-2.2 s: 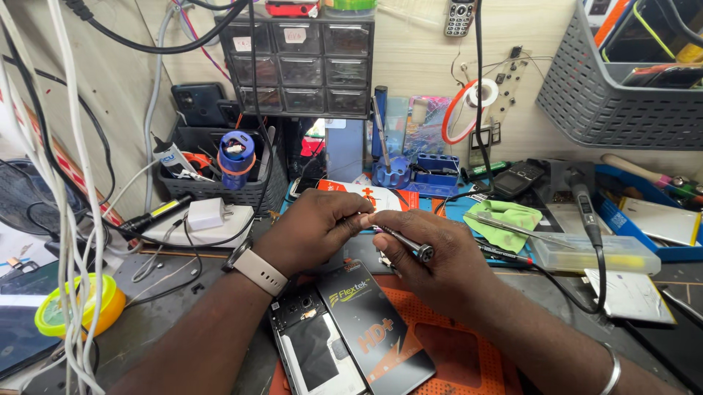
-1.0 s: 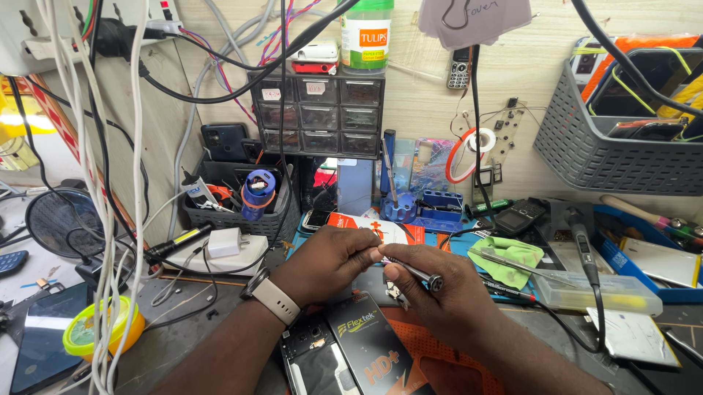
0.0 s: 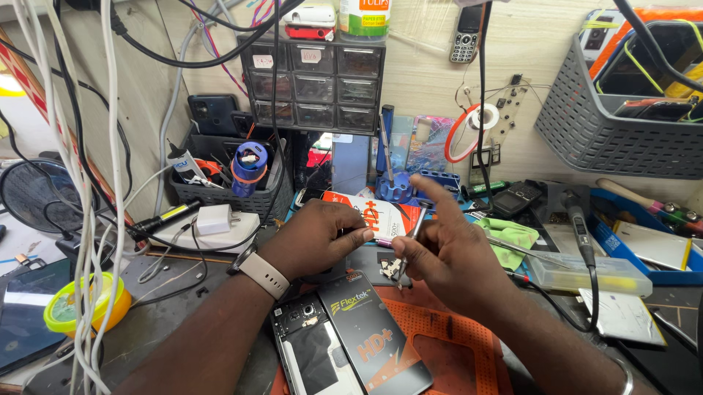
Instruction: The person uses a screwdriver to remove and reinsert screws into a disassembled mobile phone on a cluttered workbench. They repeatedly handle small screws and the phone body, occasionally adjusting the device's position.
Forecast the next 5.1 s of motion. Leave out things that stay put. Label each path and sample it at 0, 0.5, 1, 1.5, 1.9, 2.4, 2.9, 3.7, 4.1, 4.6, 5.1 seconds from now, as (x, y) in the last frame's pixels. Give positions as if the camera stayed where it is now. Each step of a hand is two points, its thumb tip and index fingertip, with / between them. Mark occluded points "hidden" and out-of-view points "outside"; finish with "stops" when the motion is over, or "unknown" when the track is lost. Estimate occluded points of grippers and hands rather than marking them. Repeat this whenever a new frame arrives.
metal precision screwdriver: (408, 255) (408, 245) (406, 255) (399, 260) (402, 271) (397, 268) (399, 269) (402, 266) (401, 266) (400, 264) (402, 254)
left hand: (370, 237)/(362, 234) (370, 241)/(361, 237) (370, 245)/(363, 238) (371, 245)/(362, 238) (369, 245)/(363, 237) (369, 245)/(363, 236) (372, 245)/(365, 236) (373, 246)/(364, 239) stops
right hand: (400, 247)/(417, 191) (395, 248)/(397, 210) (394, 250)/(395, 218) (386, 269)/(383, 225) (391, 270)/(384, 244) (390, 278)/(375, 242) (389, 272)/(377, 240) (392, 271)/(376, 235) (393, 262)/(377, 228) (392, 260)/(379, 221) (391, 279)/(385, 213)

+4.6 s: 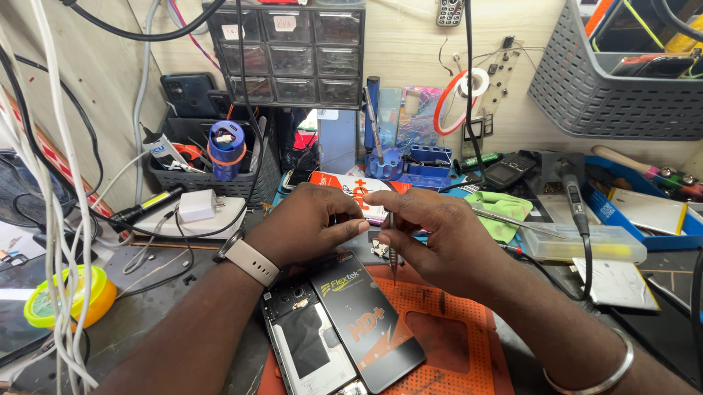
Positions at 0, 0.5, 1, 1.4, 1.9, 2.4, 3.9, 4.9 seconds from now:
right hand: (383, 241)/(368, 201) (383, 261)/(374, 193) (376, 260)/(365, 209) (379, 250)/(370, 224) (380, 256)/(371, 230) (379, 261)/(369, 232) (373, 261)/(357, 230) (381, 255)/(371, 214)

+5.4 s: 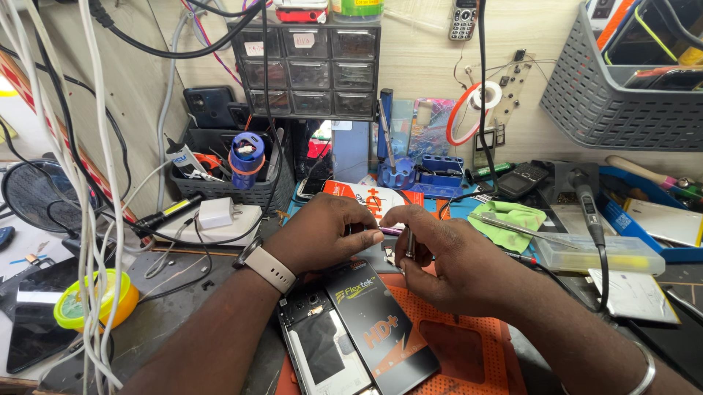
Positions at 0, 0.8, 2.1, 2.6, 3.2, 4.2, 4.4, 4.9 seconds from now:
left hand: (379, 240)/(371, 233) (385, 218)/(378, 210) (286, 355)/(297, 338) stops
right hand: (406, 266)/(386, 226) (402, 269)/(386, 212) (409, 268)/(386, 207) stops

